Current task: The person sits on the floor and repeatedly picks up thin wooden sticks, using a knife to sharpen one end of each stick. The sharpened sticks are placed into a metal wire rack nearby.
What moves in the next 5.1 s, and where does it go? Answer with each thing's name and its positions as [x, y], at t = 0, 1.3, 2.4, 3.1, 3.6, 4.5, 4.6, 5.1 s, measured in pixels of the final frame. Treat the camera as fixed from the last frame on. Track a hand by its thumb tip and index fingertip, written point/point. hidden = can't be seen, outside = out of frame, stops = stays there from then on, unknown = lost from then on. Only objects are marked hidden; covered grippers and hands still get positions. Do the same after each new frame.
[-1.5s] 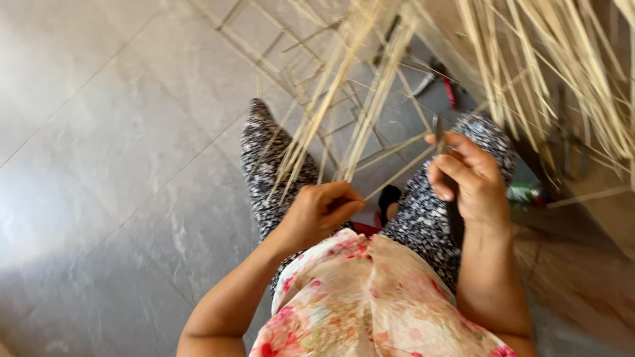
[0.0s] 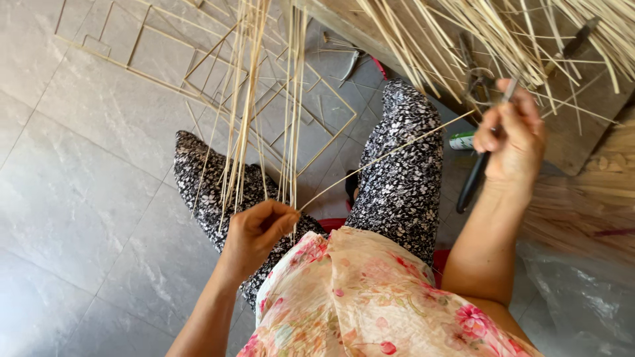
black-handled knife: [488, 145] [411, 127] [373, 192] [373, 163] [351, 180] [435, 136] [445, 132] [426, 143]
thin wooden stick: [387, 153] [365, 130] [182, 152] [331, 134] [320, 157] [308, 173] [286, 159] hidden
left hand: [295, 217]/[296, 219] [307, 209]/[311, 207] [276, 149]/[275, 144] [287, 169]/[288, 159] [303, 178]/[304, 175] [284, 189]/[286, 187] [276, 171]/[280, 167] [287, 124]/[283, 117]
right hand: [506, 104]/[504, 93] [429, 87]/[413, 46] [352, 176]/[333, 148] [362, 142]/[345, 114] [335, 164]/[322, 146] [438, 101]/[433, 82] [447, 99]/[445, 76] [431, 109]/[425, 92]

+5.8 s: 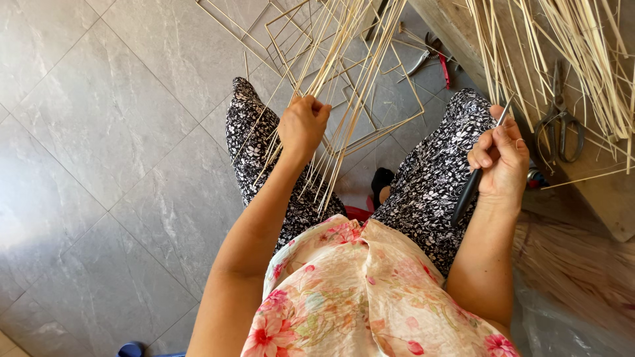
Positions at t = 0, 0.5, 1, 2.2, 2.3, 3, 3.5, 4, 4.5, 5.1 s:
black-handled knife: [482, 160] [482, 161] [508, 171] [405, 186] [409, 182] [443, 168] [503, 153] [542, 181] [411, 205] [443, 171]
thin wooden stick: hidden hidden [346, 64] [421, 128] [421, 129] [417, 141] [409, 153] [335, 86] [232, 86] [308, 170]
left hand: [328, 106]/[319, 112] [308, 102]/[313, 112] [312, 125]/[313, 129] [357, 167]/[359, 170] [355, 170]/[357, 172] [346, 182]/[349, 185] [329, 186]/[333, 189] [301, 152]/[306, 150] [333, 123]/[330, 116] [332, 140]/[353, 143]
right hand: [501, 127]/[496, 112] [502, 126]/[496, 112] [535, 142]/[530, 120] [395, 164]/[384, 142] [400, 160]/[389, 140] [439, 144]/[428, 127] [513, 126]/[506, 109] [575, 147]/[596, 124] [410, 181]/[391, 154] [443, 146]/[427, 118]

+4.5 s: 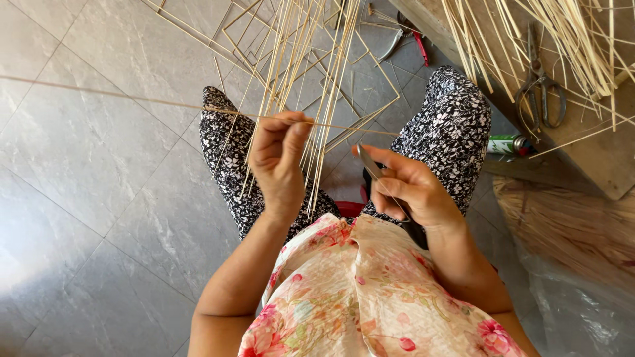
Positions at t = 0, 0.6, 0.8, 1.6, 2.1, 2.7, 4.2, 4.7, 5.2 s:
black-handled knife: [392, 198] [419, 160] [431, 153] [395, 166] [436, 146] [471, 137] [496, 140] [469, 140] [466, 140]
thin wooden stick: [189, 106] [282, 179] [331, 171] [353, 155] [357, 160] [353, 173] [322, 157] hidden hidden
left hand: [300, 127]/[297, 121] [302, 145]/[324, 145] [314, 175]/[327, 179] [330, 179]/[334, 181] [313, 193]/[317, 196] [306, 199]/[310, 201] [300, 174]/[303, 171] [320, 113]/[317, 110] [300, 107]/[290, 103]
right hand: [388, 175]/[366, 149] [415, 135]/[396, 108] [426, 129]/[410, 99] [384, 145]/[369, 129] [431, 122]/[418, 105] [482, 108]/[474, 93] [514, 100]/[510, 82] [486, 105]/[482, 89] [483, 104]/[476, 90]

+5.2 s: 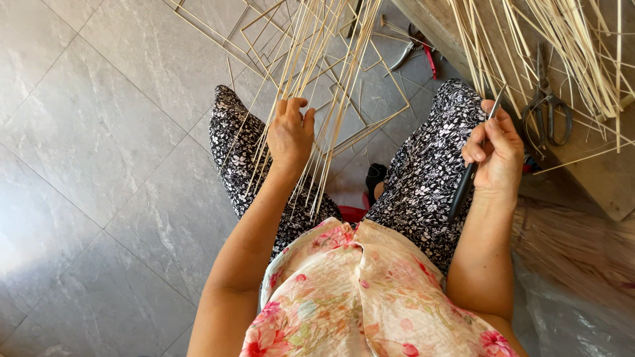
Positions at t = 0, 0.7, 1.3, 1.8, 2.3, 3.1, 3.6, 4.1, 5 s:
black-handled knife: [475, 154] [476, 154] [477, 155] [476, 157] [480, 159] [477, 158] [475, 158] [404, 178] [405, 173]
thin wooden stick: hidden hidden hidden hidden hidden hidden [324, 68] [406, 103] [413, 120]
left hand: [313, 109]/[303, 105] [311, 118]/[311, 123] [306, 140]/[308, 142] [321, 137]/[319, 137] [304, 119]/[298, 119] [302, 102]/[294, 104] [301, 125]/[301, 118] [332, 175]/[332, 173] [335, 189]/[333, 187]
right hand: [494, 119]/[489, 105] [492, 120]/[488, 106] [494, 120]/[488, 108] [494, 121]/[488, 108] [499, 124]/[492, 110] [495, 123]/[488, 109] [490, 121]/[486, 106] [396, 159]/[386, 126] [394, 154]/[380, 140]

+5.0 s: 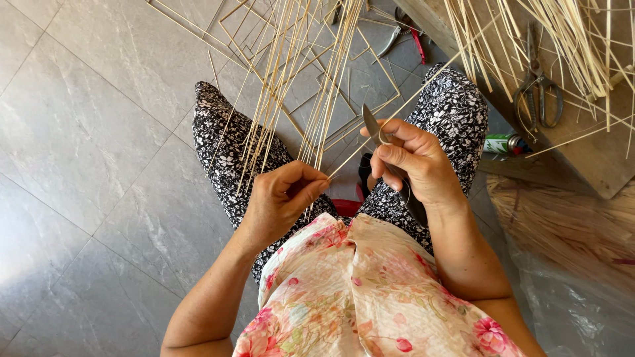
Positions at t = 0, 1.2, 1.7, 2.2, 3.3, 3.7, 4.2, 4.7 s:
black-handled knife: [393, 166] [514, 146] [412, 165] [385, 169] [400, 137] [406, 153] [414, 159] [374, 175]
thin wooden stick: [399, 111] [378, 129] [402, 105] [371, 118] [366, 135] [351, 122] [309, 109] [261, 123]
left hand: [323, 186]/[322, 184] [304, 196]/[304, 194] [321, 185]/[319, 184] [328, 171]/[330, 168] [341, 172]/[343, 170] [333, 160]/[334, 160] [308, 119]/[311, 113] [298, 123]/[299, 116]
right hand: [381, 147]/[366, 133] [545, 107]/[544, 81] [408, 148]/[397, 105] [378, 148]/[368, 112] [385, 114]/[384, 122] [398, 130]/[397, 137] [418, 130]/[414, 98] [368, 157]/[354, 116]

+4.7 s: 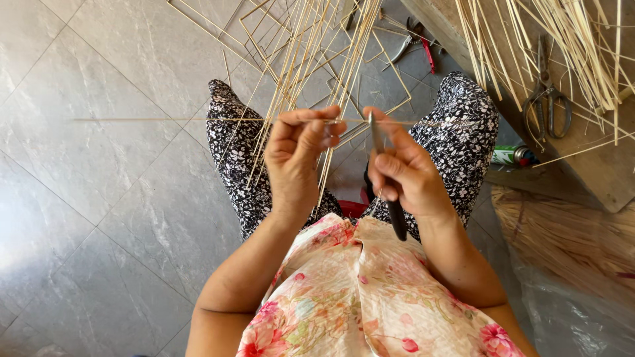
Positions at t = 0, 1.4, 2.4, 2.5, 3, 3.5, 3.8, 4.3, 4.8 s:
black-handled knife: [386, 177] [410, 164] [464, 144] [470, 145] [527, 165] [471, 241] [473, 229] [450, 184] [397, 181]
thin wooden stick: [278, 120] [389, 128] [371, 150] [371, 153] [338, 90] hidden hidden hidden hidden
left hand: [315, 122]/[316, 115] [328, 166]/[330, 160] [314, 182]/[318, 175] [313, 182]/[317, 175] [280, 157]/[285, 153] [310, 128]/[308, 126] [314, 125]/[309, 120] [306, 83]/[297, 80] [309, 75]/[301, 74]
right hand: [382, 158]/[369, 117] [400, 145]/[390, 120] [465, 117]/[460, 96] [475, 116]/[470, 95] [539, 133]/[541, 120] [477, 205]/[474, 190] [481, 197]/[485, 183] [452, 153]/[450, 129] [382, 155]/[374, 136]

